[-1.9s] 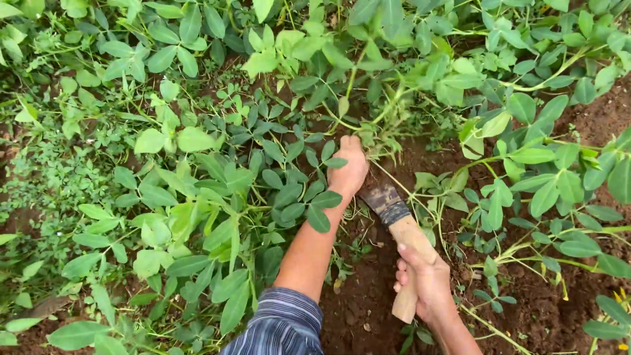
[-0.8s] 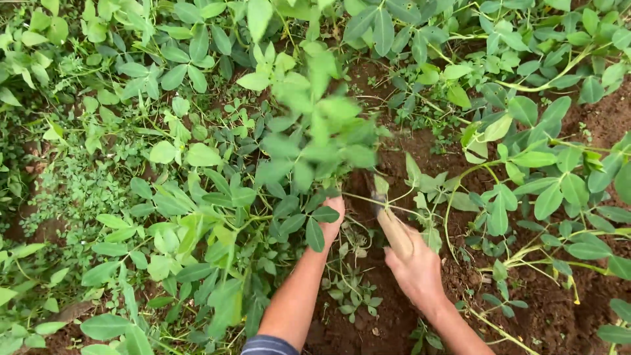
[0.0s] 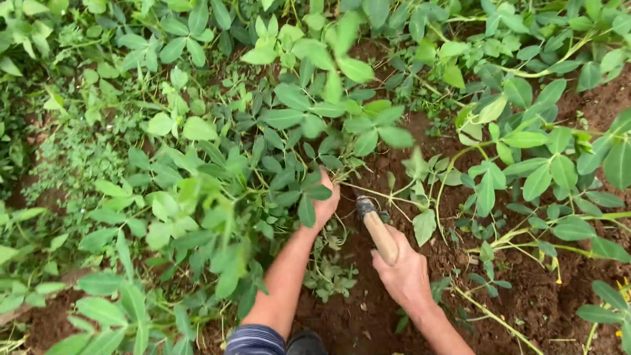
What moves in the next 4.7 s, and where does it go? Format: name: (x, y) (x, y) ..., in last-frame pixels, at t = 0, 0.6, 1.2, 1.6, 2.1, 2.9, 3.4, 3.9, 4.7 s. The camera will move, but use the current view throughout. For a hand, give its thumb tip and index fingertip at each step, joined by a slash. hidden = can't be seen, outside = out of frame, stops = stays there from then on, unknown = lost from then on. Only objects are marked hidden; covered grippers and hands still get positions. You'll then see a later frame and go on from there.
wooden-handled weeding knife: (374, 222) (462, 277) (417, 328) (403, 326) (403, 334) outside outside outside outside
bunch of long leafy weeds: (347, 197) (392, 227) (305, 271) (302, 258) (337, 317) outside outside outside outside
left hand: (336, 188)/(325, 176) (381, 256)/(376, 238) (294, 269)/(288, 261) (293, 266)/(278, 266) (339, 342)/(331, 330) outside outside outside outside
right hand: (378, 251)/(389, 236) (457, 314)/(460, 309) outside/(422, 344) outside/(414, 332) outside/(417, 338) outside outside outside outside

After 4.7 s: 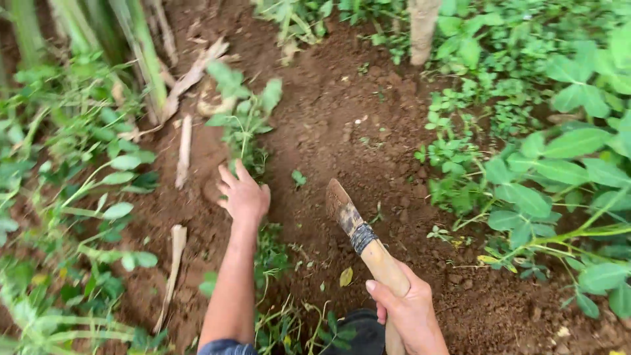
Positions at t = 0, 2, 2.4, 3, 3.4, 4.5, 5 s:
wooden-handled weeding knife: (371, 248) (464, 317) (460, 262) (552, 313) (553, 310) (601, 331) outside
bunch of long leafy weeds: (248, 158) (244, 131) stops
small tuft of weeds: hidden (453, 185) (453, 185) (453, 185) (461, 181) (461, 199) (467, 232)
left hand: (263, 187)/(233, 159) (444, 203)/(453, 199) (437, 191)/(441, 190) (462, 233)/(463, 212) (470, 231)/(476, 216) (492, 220)/(504, 207) (488, 238)/(487, 238)
right hand: (370, 283)/(375, 259) (466, 342)/(457, 341) (446, 285)/(452, 279) (532, 346)/(538, 338) (533, 345)/(539, 333) outside outside

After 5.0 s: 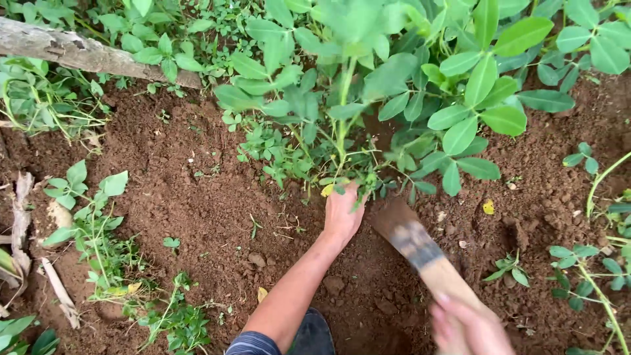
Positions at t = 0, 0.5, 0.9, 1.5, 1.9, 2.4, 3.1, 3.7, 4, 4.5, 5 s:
wooden-handled weeding knife: (432, 264) (417, 250) (429, 280) (431, 254) (405, 159) (419, 207) (406, 137) (418, 116) (424, 114) (434, 119) (423, 106)
small tuft of weeds: (361, 183) (360, 186) (300, 190) (364, 190) (347, 149) (345, 138) hidden hidden hidden hidden hidden
left hand: (358, 185)/(360, 184) (358, 189)/(361, 185) (319, 203)/(321, 196) (368, 203)/(381, 193) (320, 148)/(320, 147) (315, 140)/(318, 137) (358, 153)/(361, 150) (327, 136)/(330, 136) (357, 146)/(353, 146) (349, 144)/(353, 134) (372, 191)/(354, 187)
right hand: (442, 294)/(439, 294) (417, 280)/(420, 278) (444, 317)/(448, 310) (434, 295)/(440, 277) (399, 191)/(407, 183) (415, 241)/(424, 229) (409, 156)/(419, 141) (432, 125)/(441, 126) (446, 120)/(466, 121) (460, 129)/(478, 125) (449, 120)/(456, 112)

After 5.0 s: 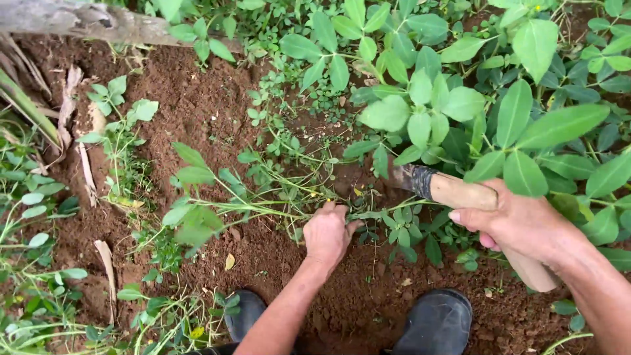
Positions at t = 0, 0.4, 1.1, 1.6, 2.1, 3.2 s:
wooden-handled weeding knife: (438, 187) (435, 181) (466, 175) (459, 200) (417, 207) (393, 187)
left hand: (357, 225)/(343, 213) (343, 233)/(341, 226) (354, 145)/(350, 138) (355, 159)/(363, 135) (367, 157)/(373, 143) (330, 141)/(328, 137)
right hand: (452, 217)/(466, 212) (454, 216)/(466, 207) (474, 213)/(482, 200) (478, 234)/(485, 242) (424, 233)/(425, 233) (406, 200)/(401, 201)

